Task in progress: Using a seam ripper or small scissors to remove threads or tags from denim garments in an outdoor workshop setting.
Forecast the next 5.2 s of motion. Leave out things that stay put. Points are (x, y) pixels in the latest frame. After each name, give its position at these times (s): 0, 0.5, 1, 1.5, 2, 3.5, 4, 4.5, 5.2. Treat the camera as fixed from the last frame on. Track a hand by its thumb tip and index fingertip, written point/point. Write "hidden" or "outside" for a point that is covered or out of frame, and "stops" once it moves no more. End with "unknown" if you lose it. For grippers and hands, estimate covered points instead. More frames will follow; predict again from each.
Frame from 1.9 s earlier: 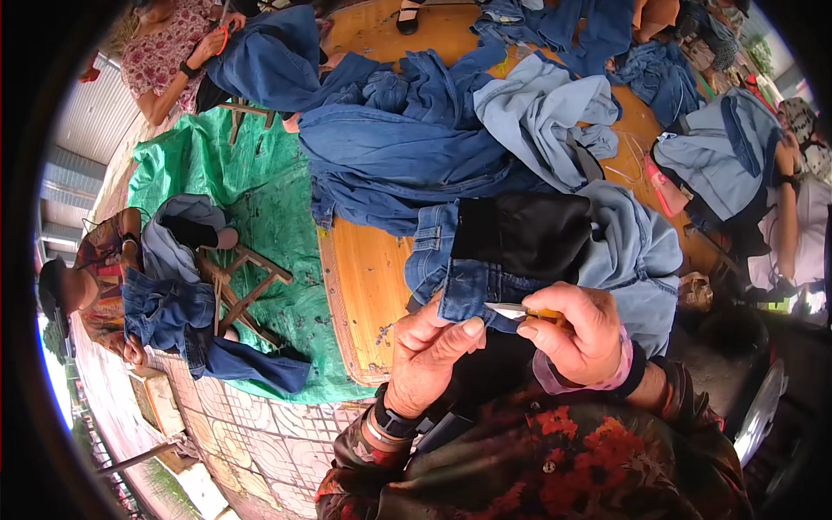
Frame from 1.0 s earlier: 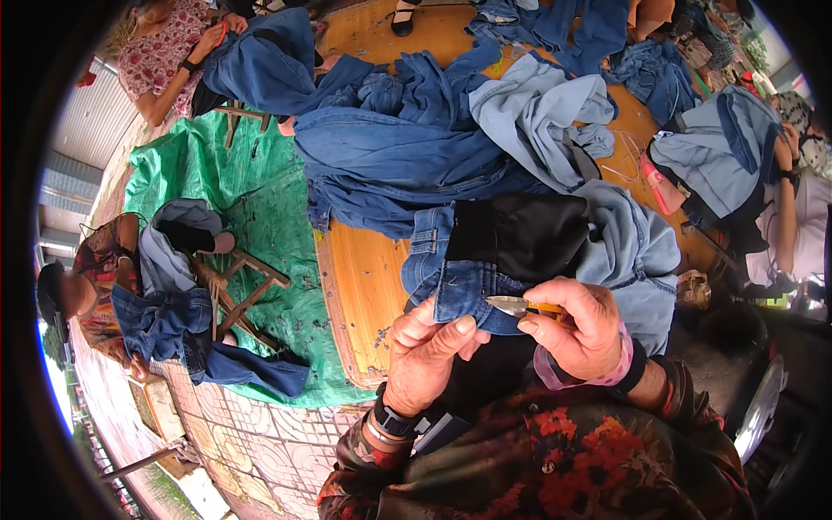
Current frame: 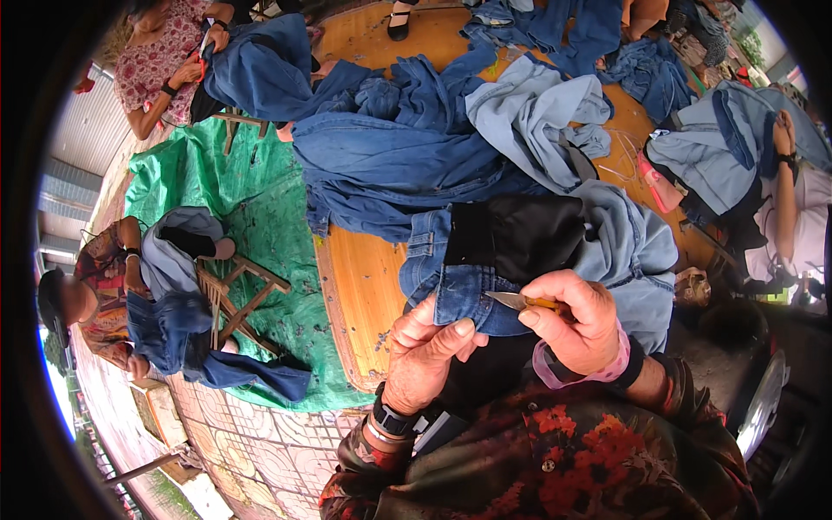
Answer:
yellow-handled thread snips: (524, 303) (518, 309) (536, 317) (528, 335) (515, 339) (559, 317) (553, 317) (554, 319) (552, 309)
inside-out jeans with black waist panel: (541, 257) (539, 257) (542, 263) (556, 262) (577, 269) (559, 269) stops
left hand: (469, 325)/(474, 289) (468, 325)/(473, 295) (451, 355)/(458, 345) (461, 326)/(468, 287) (475, 233)/(474, 230) (495, 325)/(484, 278) stops
right hand: (523, 318)/(532, 295) (516, 324)/(527, 300) (535, 329)/(538, 296) (534, 333)/(533, 326) (522, 340)/(529, 330) (549, 342)/(571, 306) (547, 337)/(568, 307) (550, 334)/(567, 310) (543, 333)/(560, 307)

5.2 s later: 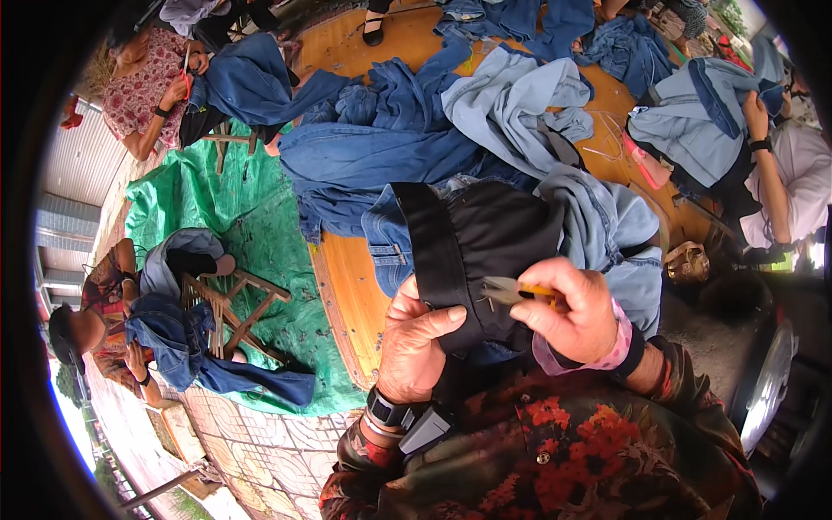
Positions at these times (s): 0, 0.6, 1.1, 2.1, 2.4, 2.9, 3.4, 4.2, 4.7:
yellow-handled thread snips: (520, 291) (581, 237) (523, 285) (675, 199) (595, 191) (584, 179) (700, 138) (702, 292) (732, 244)
inside-out jeans with black waist panel: (526, 250) (525, 260) (526, 256) (522, 272) (511, 273) (483, 266) (501, 207) (518, 258) (526, 230)
left hand: (464, 313)/(454, 270) (471, 320)/(458, 278) (472, 321)/(459, 279) (434, 318)/(426, 269) (420, 270)/(426, 255) (405, 269)/(409, 228) (259, 218)/(273, 166) (391, 310)/(397, 284) (359, 218)/(376, 202)
right hand: (513, 316)/(528, 289) (554, 254)/(560, 253) (504, 308)/(524, 292) (657, 199)/(654, 204) (581, 200)/(599, 203) (566, 188)/(574, 185) (682, 128)/(684, 137) (683, 288)/(689, 293) (716, 234)/(720, 245)

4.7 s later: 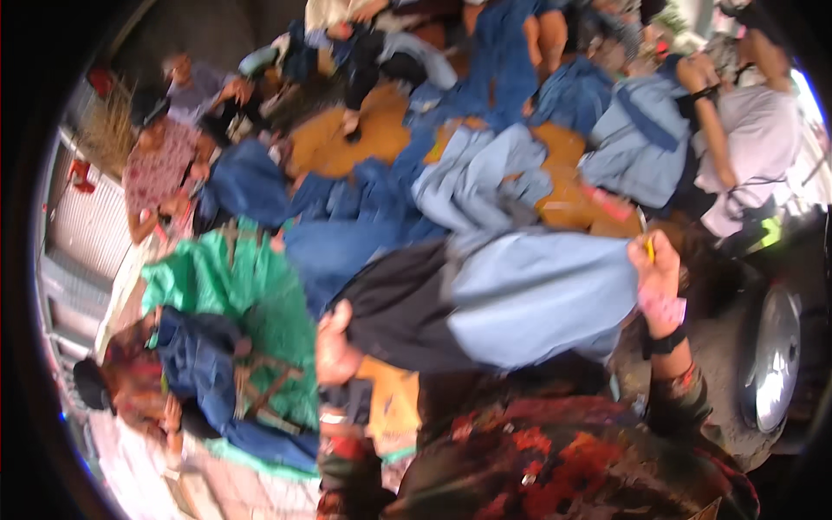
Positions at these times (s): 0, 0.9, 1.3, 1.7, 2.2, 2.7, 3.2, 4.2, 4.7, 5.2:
yellow-handled thread snips: (649, 247) (625, 311) (671, 263) (739, 247) (806, 227) (533, 259) (474, 321) (458, 314) (471, 275) (496, 248)
inside-out jeans with black waist panel: (487, 299) (468, 305) (462, 317) (484, 331) (485, 337) (485, 337) (496, 319) (494, 303) (489, 300) (484, 301)
left hand: (343, 305)/(356, 294) (361, 348)/(358, 334) (372, 356)/(385, 349) (344, 393)/(344, 385) (398, 377)/(401, 376) (374, 420)/(375, 412) (455, 350)/(439, 337) (424, 340)/(423, 332) (382, 341)/(380, 321) (423, 348)/(420, 340)
right hand: (631, 246)/(638, 253) (609, 307)/(619, 313) (656, 267)/(633, 297) (748, 402)/(692, 368) (794, 221)/(782, 230) (527, 265)/(529, 281) (458, 333)/(469, 330) (444, 319)/(449, 317) (450, 290)/(446, 280) (486, 270)/(481, 270)

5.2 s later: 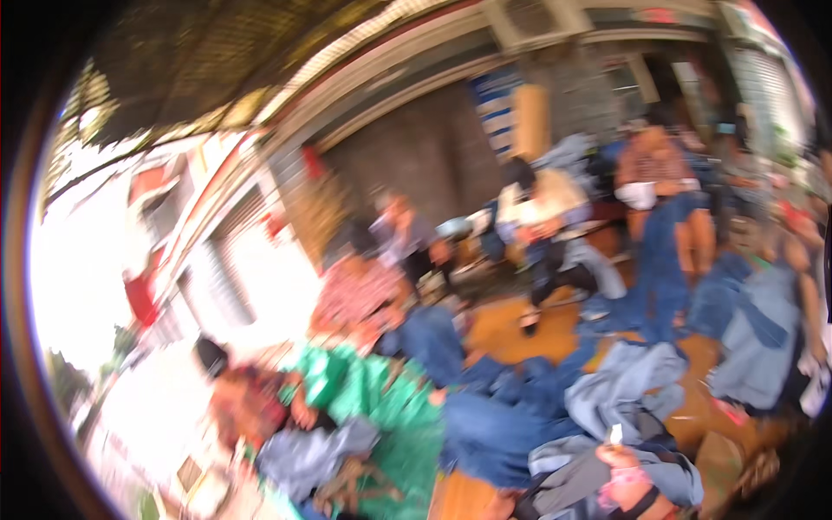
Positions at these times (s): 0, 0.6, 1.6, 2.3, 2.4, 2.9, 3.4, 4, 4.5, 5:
yellow-handled thread snips: (616, 442) (615, 431) (625, 420) (636, 456) (634, 467) (627, 510) (624, 501) (581, 489) (584, 465) (605, 458)
inside-out jeans with black waist panel: (598, 484) (599, 475) (610, 500) (604, 499) (607, 500) (617, 504) (613, 505) (601, 498) (602, 488) (609, 498)
left hand: (530, 502)/(530, 496) (194, 395)/(231, 404) (547, 477)/(564, 457) (514, 496)/(521, 494) (513, 488)/(520, 485) (531, 496)/(533, 489) (519, 486)/(536, 479) (514, 503)/(533, 497) (521, 471)/(530, 477) (527, 480)/(540, 486)
right hand: (603, 456)/(599, 456) (604, 434)/(603, 437) (616, 423)/(612, 427) (619, 464)/(621, 459) (612, 480)/(619, 476) outside/(618, 518) (609, 509)/(617, 507) (569, 491)/(576, 482) (568, 469)/(573, 464) (591, 462)/(590, 463)

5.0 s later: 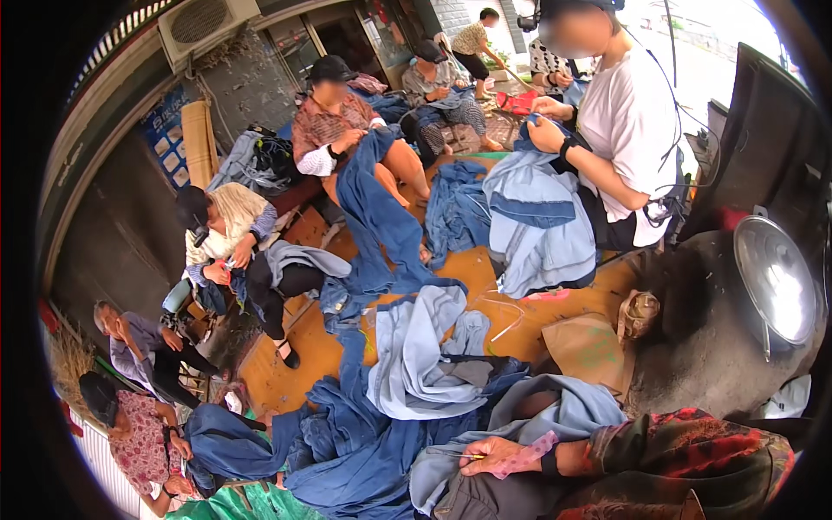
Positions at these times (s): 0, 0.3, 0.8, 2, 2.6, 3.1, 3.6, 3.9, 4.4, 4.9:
yellow-handled thread snips: (471, 456) (481, 460) (482, 504) (478, 494) outside outside (491, 510) (495, 509) outside outside
inside-out jeans with black waist panel: (514, 445) (515, 460) (470, 489) (481, 497) (495, 491) (488, 496) (491, 491) stops
left hand: outside/(446, 509) outside/(450, 516) outside/(451, 510) outside outside outside outside outside stops
right hand: (462, 473)/(463, 470) (470, 478)/(471, 473) (465, 519)/(459, 508) (465, 515)/(469, 508) outside outside outside/(485, 508) outside/(486, 509) outside outside

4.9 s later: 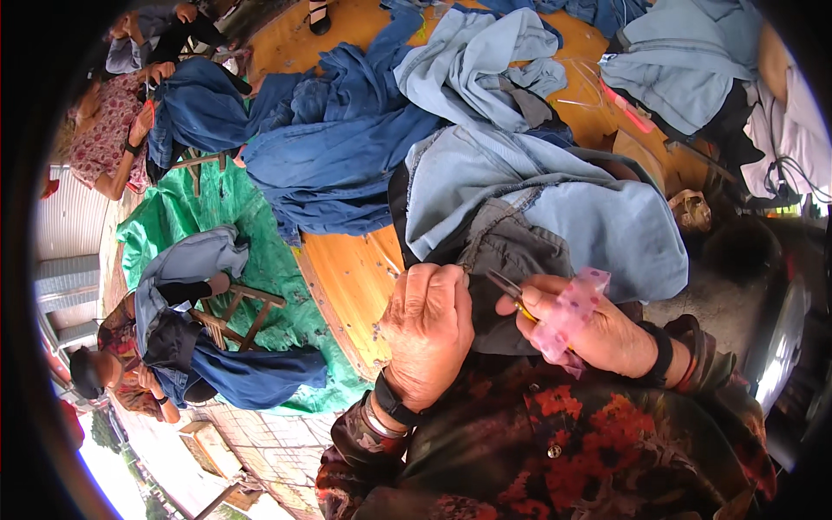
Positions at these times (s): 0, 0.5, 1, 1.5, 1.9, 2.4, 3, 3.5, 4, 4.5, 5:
yellow-handled thread snips: (517, 298) (500, 297) (493, 291) (495, 279) (489, 291) (487, 291) (488, 288) (484, 276) (483, 270) (495, 267) (477, 281)
inside-out jeans with black waist panel: (533, 227) (535, 228) (534, 228) (534, 229) (532, 228) (533, 224) (534, 225) (534, 226) (531, 227) (526, 228) (518, 234)
left hand: (454, 279)/(456, 272) (454, 285)/(454, 278) (452, 285)/(453, 276) (439, 284)/(435, 276) (442, 275)/(443, 264) (441, 273)/(441, 265) (444, 274)/(445, 268) (445, 275)/(444, 271) (420, 268)/(419, 265) (424, 274)/(423, 251) (432, 283)/(415, 256)
right hand: (529, 298)/(507, 314) (525, 322)/(499, 318) (507, 297)/(492, 309) (505, 281)/(492, 297) (506, 292)/(491, 317) (505, 317)/(496, 324) (501, 304)/(487, 311) (493, 273)/(479, 301) (491, 289)/(493, 260) (488, 270)/(477, 249) (481, 287)/(477, 265)

